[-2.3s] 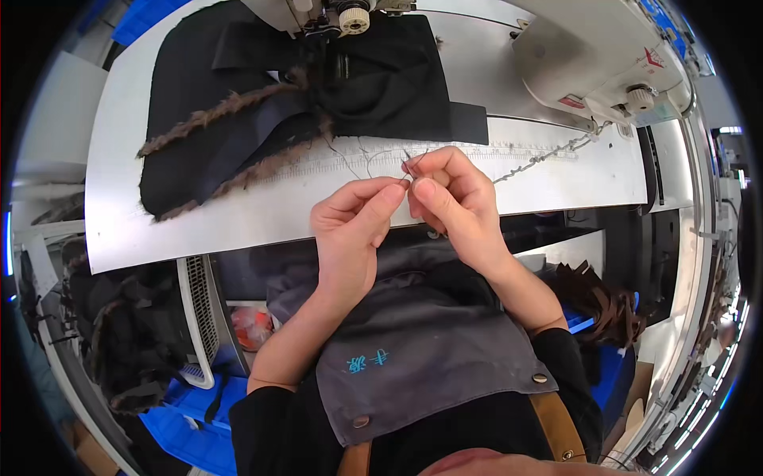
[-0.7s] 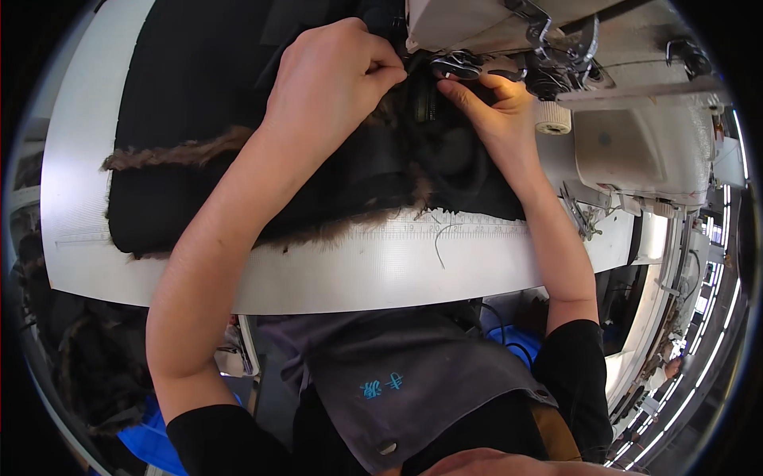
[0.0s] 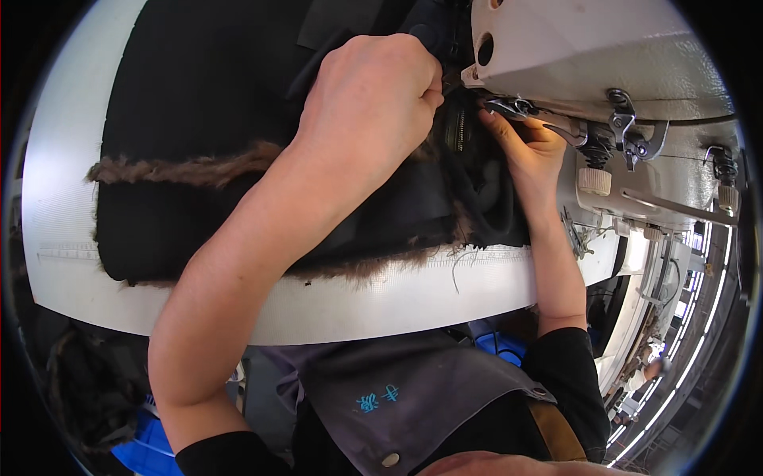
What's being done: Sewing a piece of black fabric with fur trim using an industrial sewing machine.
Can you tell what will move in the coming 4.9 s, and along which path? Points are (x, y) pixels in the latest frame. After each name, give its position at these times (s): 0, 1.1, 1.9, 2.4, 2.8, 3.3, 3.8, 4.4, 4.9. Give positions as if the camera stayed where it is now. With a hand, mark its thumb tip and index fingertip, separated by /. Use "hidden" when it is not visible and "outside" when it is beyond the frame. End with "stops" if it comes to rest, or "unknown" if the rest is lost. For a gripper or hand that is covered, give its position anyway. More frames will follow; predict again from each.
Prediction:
black fabric piece with fur trim: (268, 131) (268, 131) (268, 131) (268, 131) (268, 131) (268, 131) (278, 127) (271, 119) (275, 113)
left hand: (427, 94)/(423, 82) (428, 92)/(424, 81) (427, 94)/(421, 80) (429, 95)/(425, 78) (427, 95)/(422, 79) (425, 142)/(427, 131) (423, 150)/(418, 141) (409, 144)/(402, 134) (413, 143)/(409, 134)
right hand: (483, 116)/(481, 107) (482, 118)/(480, 103) (459, 103)/(456, 87) (461, 102)/(456, 90) (473, 107)/(470, 103) (501, 204)/(515, 171) (449, 153)/(456, 110) (437, 138)/(454, 90) (439, 142)/(441, 99)

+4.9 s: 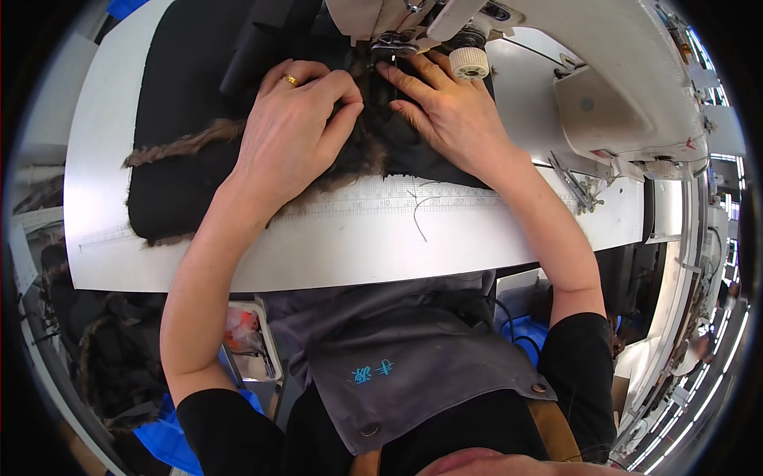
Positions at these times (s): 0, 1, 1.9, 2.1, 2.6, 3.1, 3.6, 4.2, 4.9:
black fabric piece with fur trim: (244, 107) (273, 62) (183, 62) (171, 105) (187, 127) stops
black sewing thread: hidden hidden hidden hidden (432, 222) (399, 196) (396, 134) (388, 110) (387, 106)
left hand: (350, 106)/(348, 100) (361, 113)/(357, 104) (162, 62)/(161, 55) (143, 142)/(141, 151) (460, 261)/(469, 258) (370, 241)/(373, 234) (369, 77)/(368, 77) (366, 71)/(368, 70) (365, 70)/(365, 70)
right hand: (390, 105)/(384, 69) (390, 115)/(393, 73) (438, 117)/(440, 76) (435, 114)/(436, 80) (467, 269)/(458, 254) (534, 140)/(523, 150) (467, 69)/(466, 70) (498, 82)/(493, 73) (493, 79)/(490, 72)

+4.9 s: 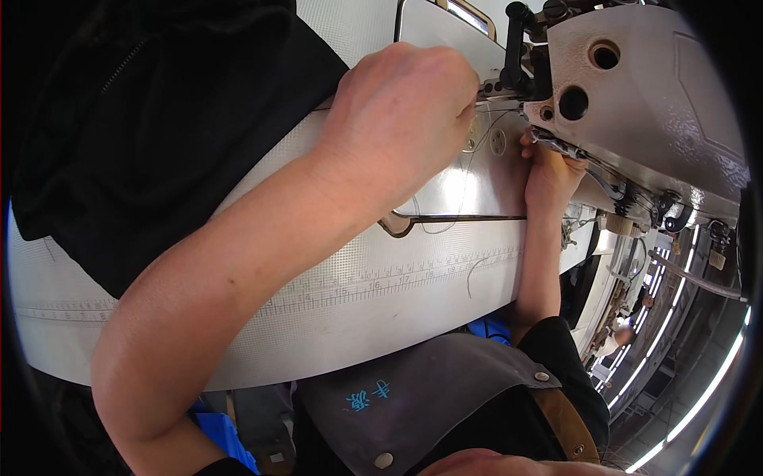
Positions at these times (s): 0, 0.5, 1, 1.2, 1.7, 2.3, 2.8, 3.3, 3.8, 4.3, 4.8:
right hand: (534, 132)/(534, 124) (538, 132)/(537, 124) (537, 133)/(537, 125) (535, 133)/(535, 125) (536, 132)/(534, 125) (537, 133)/(533, 126) (524, 134)/(520, 126) (485, 121)/(488, 104) (485, 117)/(488, 99) stops

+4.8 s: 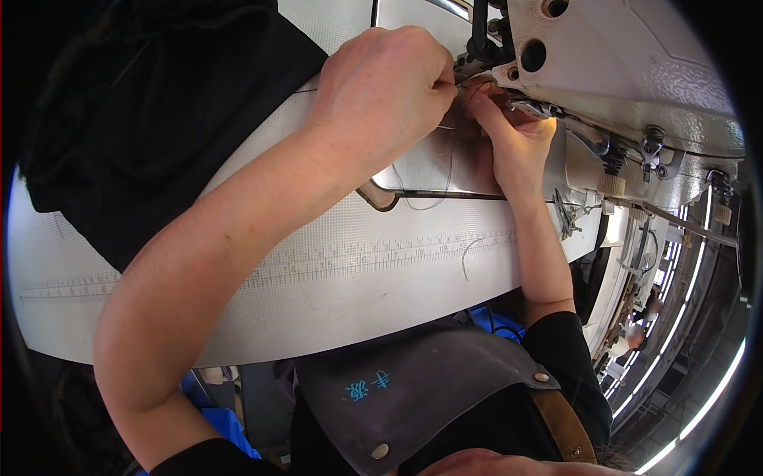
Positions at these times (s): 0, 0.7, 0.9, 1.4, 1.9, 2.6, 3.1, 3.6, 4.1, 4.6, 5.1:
metal thread snips: (561, 213) (561, 213) (561, 213) (561, 213) (561, 213) (561, 213) (561, 213) (558, 208) (493, 134) (449, 147) (427, 170)
black sewing thread: (452, 140) (478, 102) (506, 110) (483, 164) (456, 221) hidden hidden hidden (422, 94) (418, 78) (424, 119)
left hand: (439, 87)/(432, 81) (432, 89)/(425, 79) (429, 95)/(426, 82) (455, 193)/(492, 169) (452, 281)/(463, 273) (467, 271)/(472, 252) (459, 264)/(478, 251) (473, 275)/(487, 266) (396, 92)/(393, 60) (386, 68)/(383, 63) (422, 112)/(403, 93)
right hand: (471, 93)/(473, 81) (517, 142)/(516, 132) (588, 156)/(577, 148) (559, 218)/(557, 217) (667, 150)/(661, 152) (669, 174)/(654, 173) (656, 204)/(650, 193) (552, 217)/(560, 203) (486, 149)/(491, 120) (431, 166)/(425, 141) (452, 199)/(446, 177)

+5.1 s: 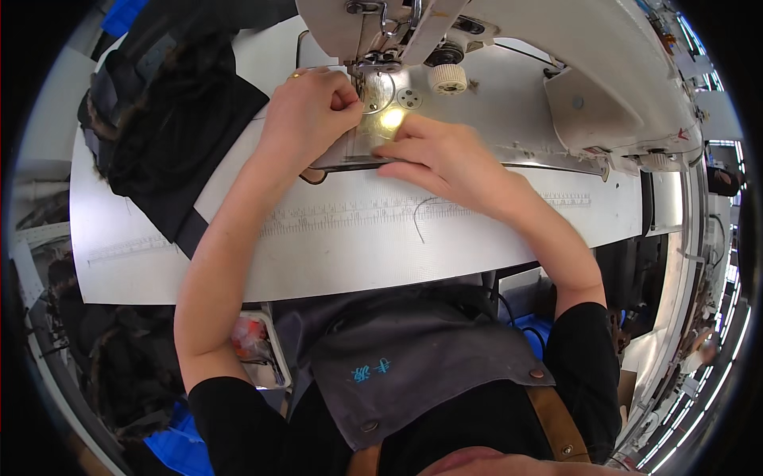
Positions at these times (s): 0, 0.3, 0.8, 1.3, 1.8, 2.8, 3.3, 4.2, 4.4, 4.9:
black fabric piece with fur trim: (165, 119) (165, 119) (165, 119) (165, 119) (165, 106) (156, 118) (250, 170) (312, 219) (307, 226) (313, 243)
metal thread snips: (372, 156) (539, 186) (584, 191) stops
black sewing thread: (364, 117) (348, 120) (361, 123) (323, 55) hidden hidden hidden hidden hidden hidden
left hand: (356, 111)/(341, 102) (339, 141)/(337, 137) (344, 150)/(353, 138) (283, 53)/(288, 49) (159, 122)/(141, 86) (156, 128)/(154, 121) (296, 203)/(291, 129) (294, 192)/(298, 180) (305, 181)/(312, 163) (351, 185)/(353, 168)
right hand: (400, 176)/(387, 158) (563, 181)/(578, 159) (697, 153)/(688, 140) (704, 143)/(708, 136) (576, 202)/(586, 186) (214, 187)/(205, 164) (394, 254)/(369, 242) (448, 232)/(400, 227) (461, 230)/(417, 223) (406, 175)/(399, 111)

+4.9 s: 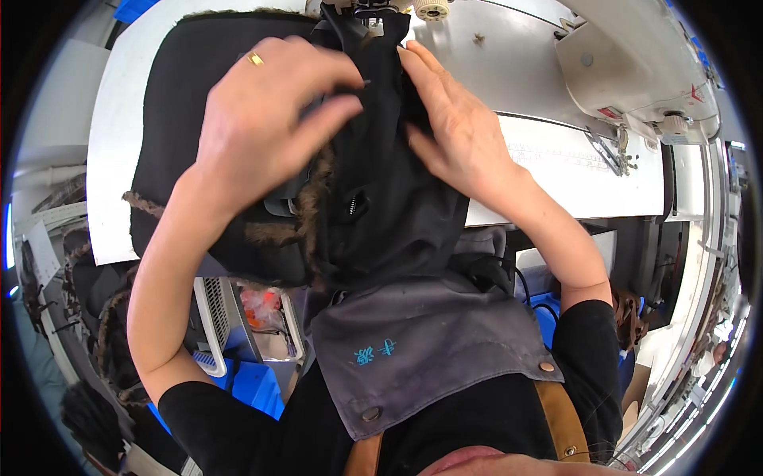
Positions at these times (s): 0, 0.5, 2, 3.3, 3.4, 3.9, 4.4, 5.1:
black fabric piece with fur trim: (310, 167) (323, 201) (232, 153) (275, 129) (276, 125) (324, 118) (317, 111) (337, 112)
left hand: (352, 116)/(354, 98) (351, 171)/(330, 155) (299, 120)/(312, 78) (298, 84)/(306, 36) (306, 74)/(310, 29) (324, 78)/(315, 67) (322, 54)/(320, 49) (335, 59)/(340, 47)
right hand: (415, 120)/(402, 52) (414, 178)/(399, 158) (386, 139)/(352, 105) (350, 91)/(332, 66) (359, 87)/(345, 64) (452, 91)/(434, 64) (428, 97)/(404, 70) (466, 97)/(451, 77)

